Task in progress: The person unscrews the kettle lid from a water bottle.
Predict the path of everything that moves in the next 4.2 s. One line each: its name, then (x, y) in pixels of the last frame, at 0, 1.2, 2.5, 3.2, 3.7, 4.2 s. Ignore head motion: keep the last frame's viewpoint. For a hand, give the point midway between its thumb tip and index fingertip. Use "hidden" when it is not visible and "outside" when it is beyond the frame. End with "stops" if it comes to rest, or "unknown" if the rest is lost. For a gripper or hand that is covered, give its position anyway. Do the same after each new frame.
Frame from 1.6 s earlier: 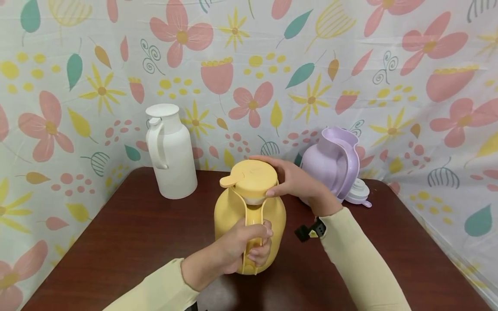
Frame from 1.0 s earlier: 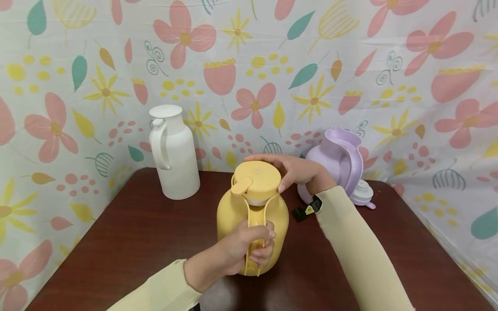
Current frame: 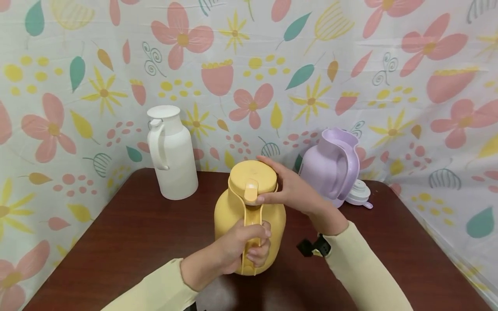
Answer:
right hand: (262, 175) (276, 173) (264, 175) (264, 169) (281, 178) (272, 179)

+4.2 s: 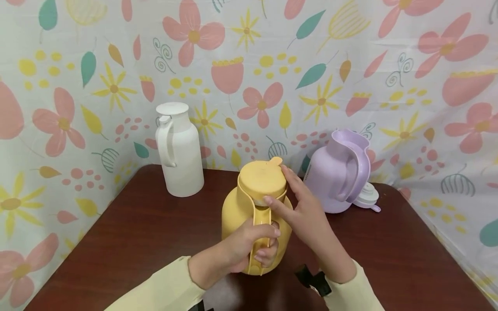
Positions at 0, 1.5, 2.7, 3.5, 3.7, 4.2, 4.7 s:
yellow kettle lid: (261, 180) (263, 178) (273, 163) (293, 163) (305, 169) (324, 192) (331, 212)
right hand: (282, 180) (272, 173) (281, 156) (302, 156) (313, 161) (334, 184) (342, 204)

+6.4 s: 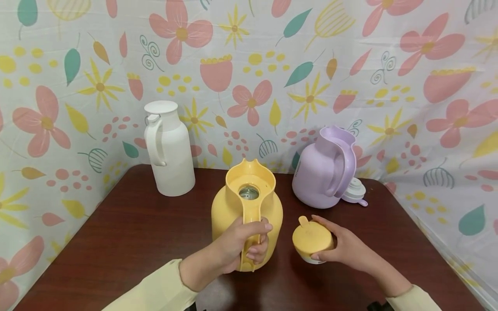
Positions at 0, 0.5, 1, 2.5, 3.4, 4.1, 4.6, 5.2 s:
yellow kettle: (247, 220) (247, 221) (247, 221) (248, 221) (248, 222) (248, 219) (246, 211) (242, 194)
yellow kettle lid: (312, 240) (316, 243) (312, 249) (292, 247) (296, 246) (295, 245) (291, 239) (283, 221)
left hand: (273, 236) (272, 236) (273, 237) (274, 238) (274, 243) (269, 257) (266, 243) (261, 217)
right hand: (320, 234) (323, 243) (314, 249) (296, 251) (305, 244) (306, 245) (302, 239) (294, 222)

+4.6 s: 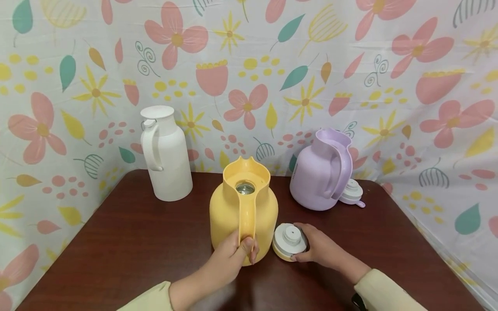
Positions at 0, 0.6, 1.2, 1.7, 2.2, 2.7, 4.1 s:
yellow kettle: (244, 214) (239, 197) (235, 181) (232, 171) (231, 167) (232, 164) (232, 161)
yellow kettle lid: (289, 241) (281, 223) (272, 206) (268, 194) (266, 187) stops
left hand: (264, 245) (258, 220) (249, 191) (247, 178) (244, 171) (244, 167) (203, 203)
right hand: (300, 241) (292, 224) (283, 206) (279, 194) (277, 186) (277, 185) (269, 207)

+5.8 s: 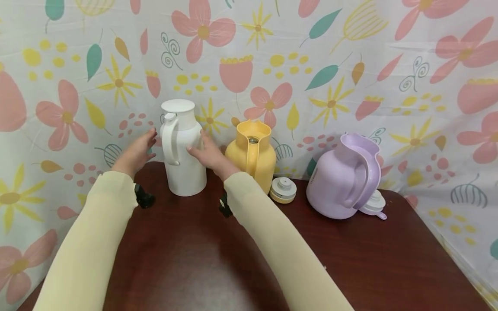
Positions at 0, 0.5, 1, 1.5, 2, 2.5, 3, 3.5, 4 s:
white kettle: (184, 151) (183, 151) (182, 155) (183, 167) (188, 181) (193, 192) (201, 201) (213, 211) (229, 218)
white kettle lid: (177, 106) (177, 106) (175, 109) (177, 119) (181, 130) (187, 140) (198, 148) (212, 157) (232, 164)
left hand: (161, 128) (169, 134) (167, 138) (170, 155) (173, 169) (177, 181) (185, 191) (196, 203) (212, 208)
right hand: (203, 137) (203, 141) (203, 143) (205, 153) (211, 167) (219, 179) (230, 189) (245, 200) (263, 209)

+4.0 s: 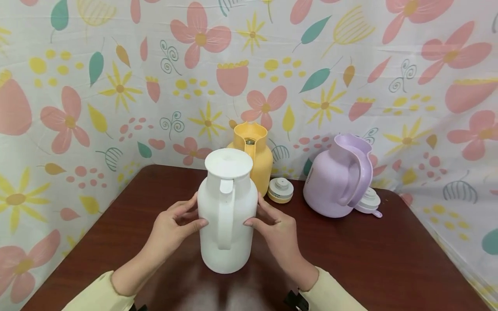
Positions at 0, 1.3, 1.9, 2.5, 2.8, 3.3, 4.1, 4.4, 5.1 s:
white kettle: (227, 216) (253, 220) stops
white kettle lid: (229, 163) (259, 169) stops
left hand: (210, 207) (235, 209) (257, 209) (273, 224) stops
right hand: (260, 207) (287, 216) (286, 215) (287, 216) (289, 210) (274, 171) (268, 175) (271, 172) (283, 165)

